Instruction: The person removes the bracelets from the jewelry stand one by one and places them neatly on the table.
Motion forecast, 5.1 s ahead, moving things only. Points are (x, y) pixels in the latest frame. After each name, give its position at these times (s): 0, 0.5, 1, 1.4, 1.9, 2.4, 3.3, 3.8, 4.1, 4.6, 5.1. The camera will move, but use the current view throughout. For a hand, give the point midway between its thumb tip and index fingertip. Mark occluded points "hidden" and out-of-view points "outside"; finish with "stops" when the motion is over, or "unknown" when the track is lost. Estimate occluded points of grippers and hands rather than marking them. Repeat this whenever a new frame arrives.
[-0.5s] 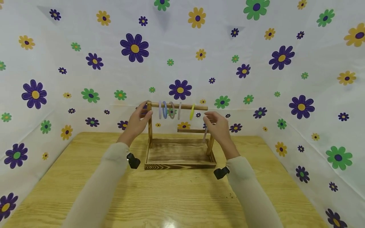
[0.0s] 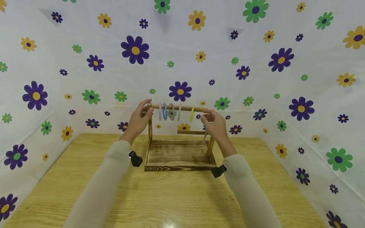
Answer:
yellow bangle: (192, 114) (192, 114) (192, 114) (194, 114) (193, 114) (193, 114) (198, 114) (198, 115) (199, 114) (201, 115) (203, 115)
right hand: (202, 114) (197, 111) (194, 109) (193, 109) (195, 110) (198, 110) (202, 110) (203, 110) (203, 110) (206, 111) (209, 111)

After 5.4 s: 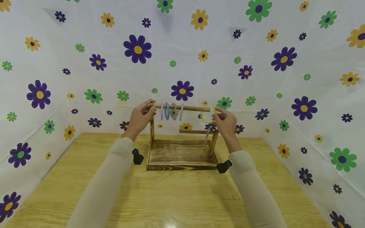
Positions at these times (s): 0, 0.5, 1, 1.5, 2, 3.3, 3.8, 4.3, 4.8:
yellow bangle: (208, 115) (214, 118) (217, 120) (222, 123) (223, 125) (230, 137) (235, 142) (237, 146) (236, 152)
right hand: (214, 111) (219, 115) (223, 116) (228, 119) (229, 122) (235, 133) (239, 136) (242, 139) (241, 146)

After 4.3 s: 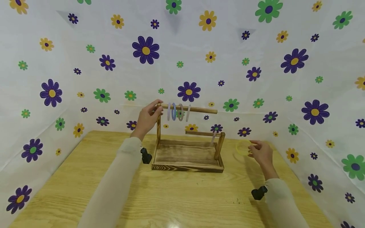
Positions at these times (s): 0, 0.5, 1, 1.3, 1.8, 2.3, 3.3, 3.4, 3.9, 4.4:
yellow bangle: (244, 148) (242, 155) (237, 163) (236, 163) (237, 166) stops
right hand: (248, 142) (247, 149) (241, 155) (240, 157) stops

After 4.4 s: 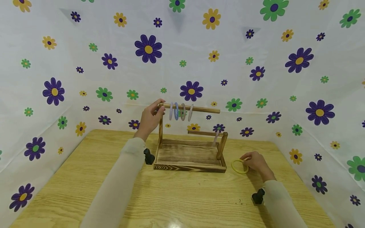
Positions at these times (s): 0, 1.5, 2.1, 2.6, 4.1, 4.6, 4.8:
right hand: (241, 160) (229, 127) (217, 121) (205, 120) (189, 117) stops

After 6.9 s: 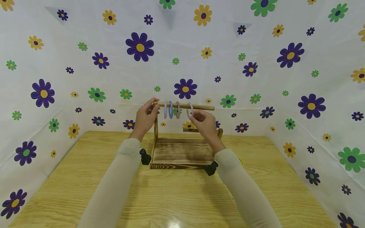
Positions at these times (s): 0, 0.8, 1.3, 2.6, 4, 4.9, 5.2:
pale pinkish-white bangle: (190, 110) (192, 111) (195, 111) (204, 112) (210, 114) (212, 115) (215, 115)
right hand: (191, 116) (193, 116) (196, 116) (203, 116) (210, 117) (213, 118) (216, 118)

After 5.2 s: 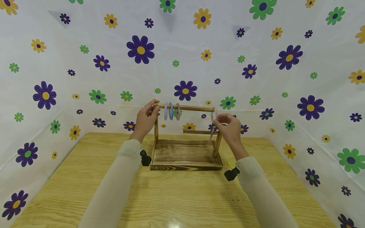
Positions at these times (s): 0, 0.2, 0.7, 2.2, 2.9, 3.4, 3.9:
pale pinkish-white bangle: (214, 116) (217, 116) (221, 117) (235, 128) (240, 137) (243, 141) (243, 143)
right hand: (216, 119) (218, 120) (224, 121) (238, 131) (243, 139) (245, 142) (246, 143)

